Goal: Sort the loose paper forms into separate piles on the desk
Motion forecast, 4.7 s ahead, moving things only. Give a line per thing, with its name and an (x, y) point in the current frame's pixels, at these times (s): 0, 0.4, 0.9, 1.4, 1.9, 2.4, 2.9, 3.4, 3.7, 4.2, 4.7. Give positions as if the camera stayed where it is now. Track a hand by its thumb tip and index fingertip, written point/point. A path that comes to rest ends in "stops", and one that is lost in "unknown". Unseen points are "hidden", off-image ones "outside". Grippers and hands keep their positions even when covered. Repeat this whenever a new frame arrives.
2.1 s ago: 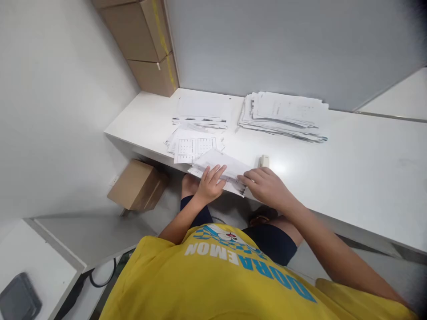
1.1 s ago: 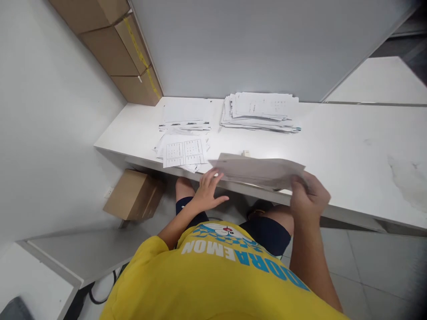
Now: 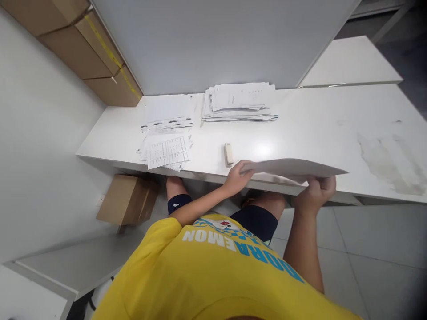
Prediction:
white printed paper set: (294, 169) (239, 188) (248, 179) (256, 178) (259, 179) (256, 94) (243, 100) stops
cream stapler: (228, 155) (228, 155) (228, 155) (227, 151) (227, 149) (228, 158) (233, 163) (227, 161) stops
paper form with grid tables: (168, 151) (168, 151) (168, 151) (168, 151) (168, 151) (168, 151) (168, 151) (168, 151) (168, 151) (185, 174) (185, 161)
blank white paper sheet: (168, 108) (168, 108) (168, 108) (168, 108) (168, 108) (168, 108) (168, 108) (168, 108) (166, 119) (166, 152) (186, 173)
left hand: (254, 171)/(253, 165) (213, 182)/(211, 170) (221, 172)/(221, 159) (229, 171)/(234, 158) (228, 167)/(236, 155) (234, 163)/(237, 148) (236, 166)/(239, 152) (212, 162)/(201, 146) (196, 169)/(189, 159) (209, 187)/(206, 175) (197, 180)/(197, 181)

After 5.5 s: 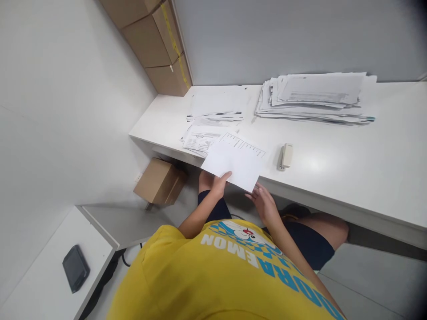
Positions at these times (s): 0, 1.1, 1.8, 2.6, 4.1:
blank white paper sheet: (234, 164) (242, 174) (248, 176) (295, 182) (324, 193)
left hand: (233, 171)/(229, 167) (224, 174)/(218, 168) (217, 175)/(219, 175) (247, 178)/(253, 171) (276, 165)/(289, 167)
right hand: (258, 188)/(252, 182) (261, 182)/(260, 179) (267, 183)/(264, 180) (318, 192)/(317, 195) (354, 207)/(352, 205)

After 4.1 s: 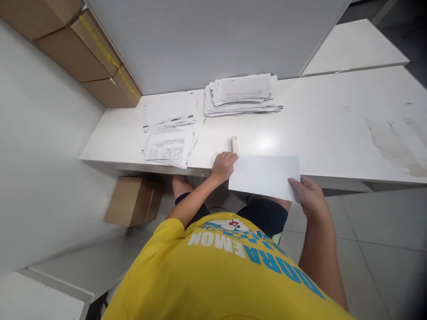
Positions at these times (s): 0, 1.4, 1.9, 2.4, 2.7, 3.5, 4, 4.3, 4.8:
cream stapler: (234, 147) (226, 151) (223, 149) (228, 154) (227, 146) stops
blank white paper sheet: (265, 176) (272, 93) (255, 90) (243, 88) stops
paper form with dense black print: (166, 148) (166, 148) (166, 148) (166, 148) (166, 148) (47, 76) (169, 106) (170, 107) (168, 99)
left hand: (231, 161)/(240, 160) (228, 154)/(233, 152) (227, 153)/(231, 152) (234, 158)/(235, 154) (209, 150)/(210, 141) (102, 108)/(104, 102) (178, 113)/(173, 109) (178, 113)/(173, 108) (163, 107)/(162, 102)
right hand: (288, 179)/(287, 177) (276, 118)/(274, 123) unknown

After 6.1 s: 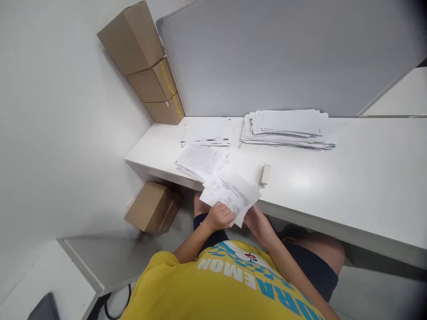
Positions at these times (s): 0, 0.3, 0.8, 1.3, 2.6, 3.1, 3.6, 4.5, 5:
cream stapler: (265, 175) (265, 175) (265, 175) (265, 175) (265, 175) (265, 175) (265, 175) (265, 175) (269, 167)
paper form with dense black print: (231, 194) (236, 193) (256, 200) (290, 201) (273, 200) (276, 207) (294, 208) (304, 203) (310, 200)
left hand: (234, 218)/(230, 220) (233, 217)/(239, 218) (220, 200)/(219, 195) (243, 191)/(242, 193) (239, 203)/(231, 191) (238, 204)/(243, 203) (253, 200)/(258, 196) (262, 208)/(268, 201) (266, 188)/(278, 176)
right hand: (250, 201)/(236, 200) (257, 204)/(243, 198) (276, 206)/(274, 204) (311, 211)/(310, 208) (300, 220)/(299, 212) (304, 228)/(299, 220) (328, 231)/(320, 220) (344, 215)/(341, 210) (352, 212)/(346, 205)

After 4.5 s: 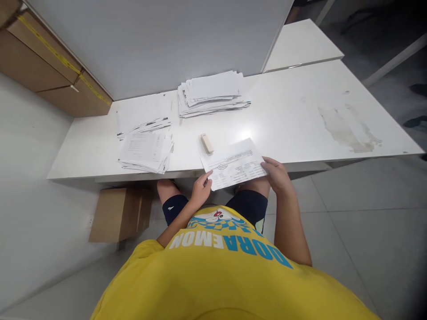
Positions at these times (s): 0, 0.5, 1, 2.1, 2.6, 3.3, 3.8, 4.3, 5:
paper form with dense black print: (234, 164) (239, 160) (238, 156) (207, 93) (201, 96) (212, 96) (210, 92) stops
paper form with faint print: (143, 149) (143, 149) (143, 149) (143, 149) (143, 149) (143, 149) (143, 149) (143, 149) (76, 78)
left hand: (210, 179)/(213, 172) (208, 162)/(214, 148) (205, 160)/(214, 151) (214, 156)/(209, 140) (214, 156)/(209, 141) (214, 156)/(210, 141) (214, 157)/(210, 142) (179, 154)/(165, 143) (102, 107)/(81, 94)
right hand: (259, 162)/(258, 159) (263, 158)/(260, 154) (263, 157)/(261, 154) (220, 85)/(222, 84) (209, 104)/(206, 97) (192, 111)/(194, 106) (217, 119)/(214, 119) (223, 137)/(220, 137) (228, 130)/(225, 131)

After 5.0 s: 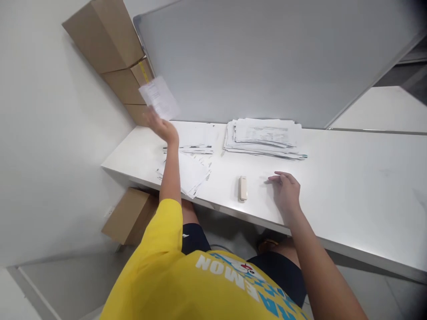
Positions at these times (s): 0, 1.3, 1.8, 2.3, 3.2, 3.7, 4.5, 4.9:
paper form with faint print: (159, 99) (195, 130) (200, 131) (193, 134) (190, 136) (212, 149) (304, 218) (297, 241)
left hand: (167, 122)/(157, 110) (201, 141)/(199, 137) (201, 131)/(202, 133) (202, 134)/(203, 132) (200, 142)/(199, 141) (212, 153)/(213, 154) (297, 258)/(300, 250) (254, 238)/(257, 239)
right hand: (279, 175)/(275, 174) (275, 173)/(272, 172) (275, 173)/(273, 172) (276, 174)/(274, 172) (276, 172)/(273, 171) (275, 171)/(271, 172) (321, 243)/(317, 231) (322, 254)/(320, 247)

